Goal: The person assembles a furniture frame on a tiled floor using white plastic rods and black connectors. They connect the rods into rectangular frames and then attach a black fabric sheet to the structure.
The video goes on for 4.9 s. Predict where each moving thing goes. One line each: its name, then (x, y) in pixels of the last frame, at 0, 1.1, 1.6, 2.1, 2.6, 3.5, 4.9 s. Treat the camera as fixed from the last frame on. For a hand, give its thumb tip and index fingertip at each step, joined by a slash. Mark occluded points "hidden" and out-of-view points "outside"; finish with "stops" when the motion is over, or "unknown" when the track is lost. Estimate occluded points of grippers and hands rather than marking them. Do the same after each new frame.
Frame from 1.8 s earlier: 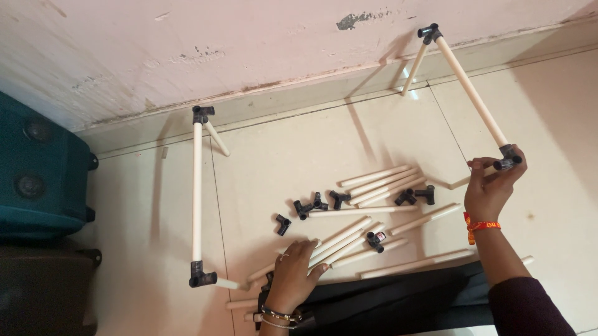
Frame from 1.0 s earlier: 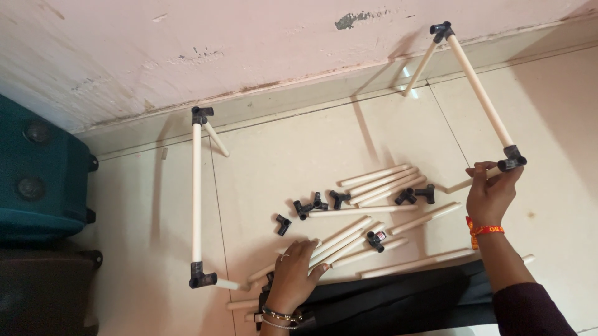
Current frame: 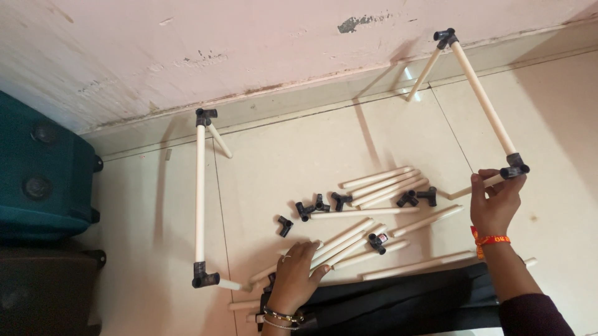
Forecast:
U-shaped white rod frame with black connectors: (483, 97) (483, 97) (478, 98) (476, 99) (465, 100) (474, 99) (525, 133)
right hand: (476, 176)/(501, 171) (470, 179)/(505, 168) (475, 181)/(498, 163) (466, 184)/(491, 164) (463, 181)/(481, 163) (461, 184)/(470, 175) (482, 188)/(478, 185)

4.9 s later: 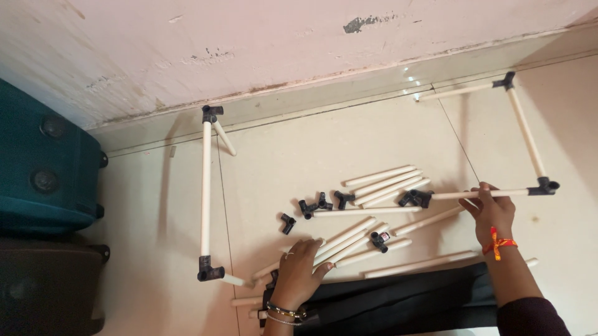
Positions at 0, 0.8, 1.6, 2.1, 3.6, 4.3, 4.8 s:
U-shaped white rod frame with black connectors: (527, 133) (504, 152) stops
left hand: (331, 265)/(320, 241) (324, 271)/(313, 240) (320, 265)/(312, 238) (296, 294)/(285, 261) (243, 335)/(225, 308) outside/(229, 309) (258, 335)/(236, 308)
right hand: (484, 188)/(480, 185) (349, 296)/(353, 276) (345, 285)/(351, 264) (347, 283)/(355, 264) (345, 278)/(349, 270) (392, 192)/(372, 188) (388, 215)/(371, 195)

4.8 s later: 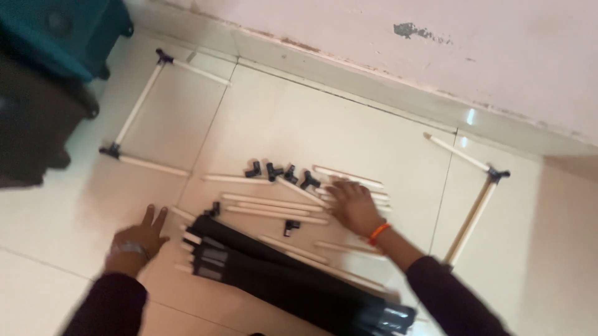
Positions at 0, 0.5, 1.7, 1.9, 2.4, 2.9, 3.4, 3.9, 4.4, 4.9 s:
black fabric sheet with white rods: (301, 287) (301, 287) (290, 277) (289, 277) (286, 264) (293, 259) (288, 286) (308, 208) (320, 169) (319, 173)
left hand: (169, 236)/(166, 207) (254, 192)/(246, 181) (239, 274)/(250, 260) (246, 267)/(250, 256) (257, 246)/(252, 238) (228, 255)/(239, 230) (210, 281)/(236, 251) (214, 193)/(217, 180) (214, 166)/(238, 152) (219, 168)/(240, 162)
right hand: (331, 212)/(328, 186) (331, 213)/(328, 193) (328, 304)/(331, 278) (340, 314)/(341, 278) (348, 296)/(357, 283) (354, 295)/(351, 263) (354, 323)/(353, 302) (388, 244)/(393, 232) (396, 228)/(388, 222) (383, 226)/(374, 193)

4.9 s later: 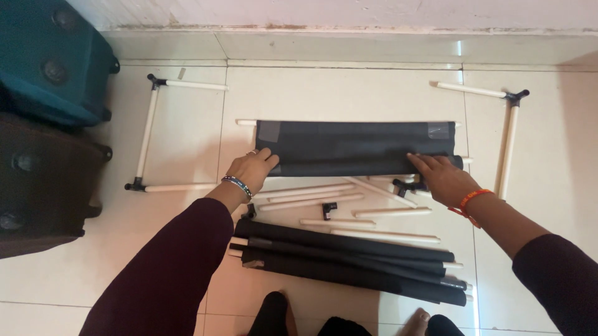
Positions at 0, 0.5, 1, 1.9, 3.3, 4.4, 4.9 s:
black fabric sheet with white rods: (355, 149) (359, 161) (357, 170) (348, 130) (341, 101) (343, 138) (344, 138)
left hand: (254, 175)/(272, 163) (257, 194)/(268, 178) (258, 202)/(264, 186) (240, 161)/(252, 147) (213, 96)/(215, 94) (234, 184)/(233, 171) (232, 182)/(227, 169)
right hand: (428, 181)/(409, 152) (427, 192)/(426, 180) (430, 219)/(421, 193) (457, 170)/(450, 161) (482, 131)/(458, 114) (449, 205)/(455, 193) (459, 205)/(455, 192)

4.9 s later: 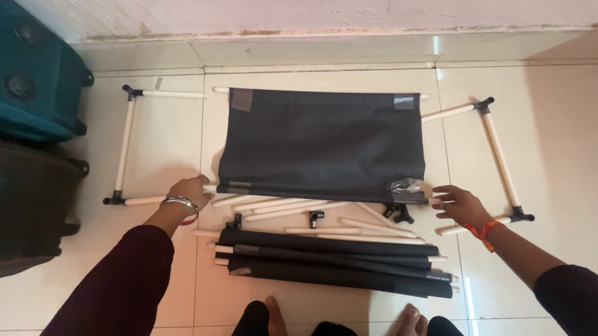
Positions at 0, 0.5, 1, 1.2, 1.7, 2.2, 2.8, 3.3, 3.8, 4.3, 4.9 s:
U-shaped white rod frame with black connectors: (502, 160) (502, 160) (502, 160) (507, 162) (516, 156) (571, 90) (438, 17) (441, 49) (542, 87) (499, 94) (476, 94)
black fabric sheet with white rods: (323, 145) (325, 144) (325, 142) (324, 146) (326, 145) (327, 142) (310, 138) (300, 137) (294, 129) (310, 146) (317, 148)
left hand: (212, 195)/(206, 182) (212, 196)/(208, 181) (186, 198)/(191, 182) (188, 195)/(195, 184) (215, 187)/(224, 180) (291, 185)/(286, 178) (377, 181)/(385, 177) (376, 161)/(388, 148) (353, 154)/(374, 139) (367, 171)/(394, 157) (381, 184)/(408, 173)
right hand: (440, 205)/(436, 192) (445, 202)/(443, 190) (511, 210)/(536, 200) (511, 216)/(538, 209) (503, 216)/(521, 213) (581, 170)/(579, 175) (496, 166)/(515, 157) (498, 150)/(486, 147) (512, 145)/(492, 165) (474, 141)/(459, 162) (460, 141)/(450, 162)

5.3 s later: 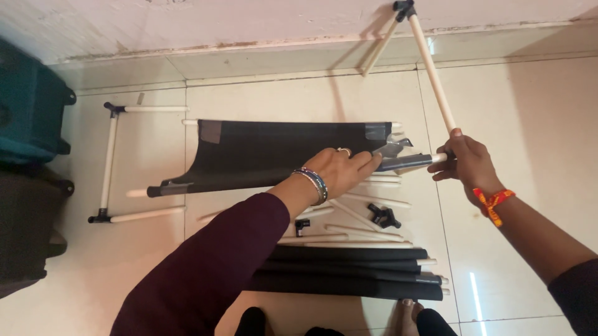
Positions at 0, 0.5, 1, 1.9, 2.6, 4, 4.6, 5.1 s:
U-shaped white rod frame with black connectors: (434, 77) (422, 80) (429, 80) (436, 93) (454, 100) (431, 119) (428, 122) (424, 122)
black fabric sheet with white rods: (285, 155) (278, 157) (278, 154) (290, 154) (284, 161) (256, 140) (253, 127) (268, 133)
left hand: (350, 172)/(376, 153) (345, 176)/(372, 159) (350, 173)/(374, 155) (357, 135)/(355, 118) (353, 99)/(353, 92) (343, 67)/(338, 61) (347, 57)/(341, 57) (339, 73)/(340, 64)
right hand: (459, 130)/(444, 151) (446, 134)/(434, 157) (442, 137)/(433, 158) (425, 112)/(419, 112) (444, 113)/(449, 99) (427, 137)/(416, 125) (417, 139)/(412, 125) (420, 135)/(415, 123)

